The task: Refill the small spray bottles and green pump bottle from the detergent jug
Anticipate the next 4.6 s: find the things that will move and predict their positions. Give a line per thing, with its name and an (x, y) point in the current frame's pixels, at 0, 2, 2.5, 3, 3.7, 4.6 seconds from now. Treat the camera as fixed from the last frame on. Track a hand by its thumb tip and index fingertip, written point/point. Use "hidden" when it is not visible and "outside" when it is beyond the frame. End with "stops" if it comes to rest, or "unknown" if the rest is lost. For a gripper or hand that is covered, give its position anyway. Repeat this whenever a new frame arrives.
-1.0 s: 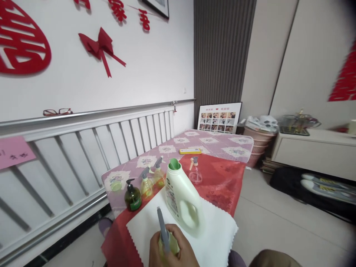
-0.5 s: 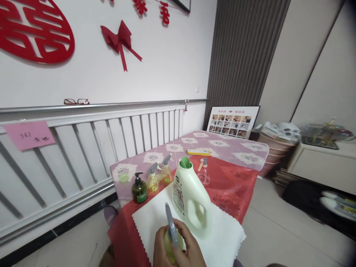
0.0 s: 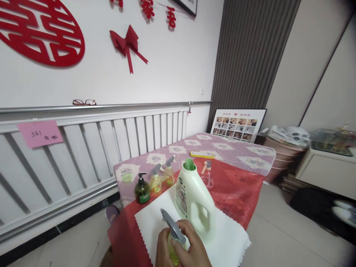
pale green detergent jug: (194, 200) (194, 200) (194, 200) (194, 202) (194, 201) (229, 211)
ribbed yellow-green spray bottle: (175, 252) hidden hidden (171, 231) (172, 214) (171, 213)
grey trigger spray head with tube: (174, 227) (207, 202) (214, 200) hidden hidden hidden
right hand: (175, 239)/(172, 231) (212, 212)/(205, 206) (218, 206)/(214, 200) (205, 213)/(204, 207) (201, 201)/(203, 199) (223, 189)/(226, 193)

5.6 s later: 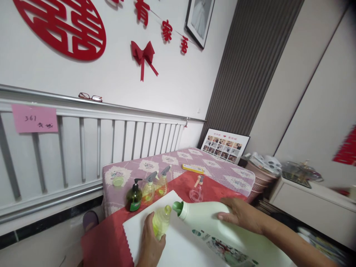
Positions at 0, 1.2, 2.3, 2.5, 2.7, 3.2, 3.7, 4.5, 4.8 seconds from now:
pale green detergent jug: (231, 234) (229, 230) (227, 224) (227, 225) (227, 224) stops
right hand: (214, 213)/(223, 215) (210, 211)/(216, 209) (209, 209)/(216, 206) stops

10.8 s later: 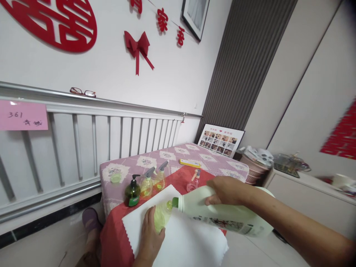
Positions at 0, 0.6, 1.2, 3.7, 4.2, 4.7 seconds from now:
pale green detergent jug: (222, 211) (223, 211) (223, 211) (178, 198) stops
ribbed yellow-green spray bottle: (162, 217) (162, 216) (162, 216) (154, 218) (169, 248) (174, 258)
grey trigger spray head with tube: hidden hidden hidden (211, 201) (232, 207) (209, 209)
left hand: (158, 227)/(154, 206) (158, 227)/(153, 207) (158, 227)/(153, 207) (157, 221)/(145, 208) (168, 264)/(158, 229) outside/(164, 237)
right hand: (207, 202)/(211, 196) (207, 203)/(211, 195) (208, 202)/(211, 195) (210, 207)/(207, 206) (230, 216)/(225, 214) (203, 218)/(200, 211)

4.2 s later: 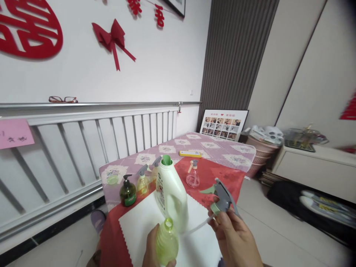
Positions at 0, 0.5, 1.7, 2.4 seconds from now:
ribbed yellow-green spray bottle: (167, 243) (172, 253) (172, 251) (170, 255)
grey trigger spray head with tube: (222, 199) (194, 205) (174, 225) (175, 230)
left hand: (166, 260)/(156, 226) outside/(162, 233) stops
right hand: (218, 210)/(215, 207) (186, 215)/(185, 207) (171, 237)/(167, 226) (166, 239)/(171, 235)

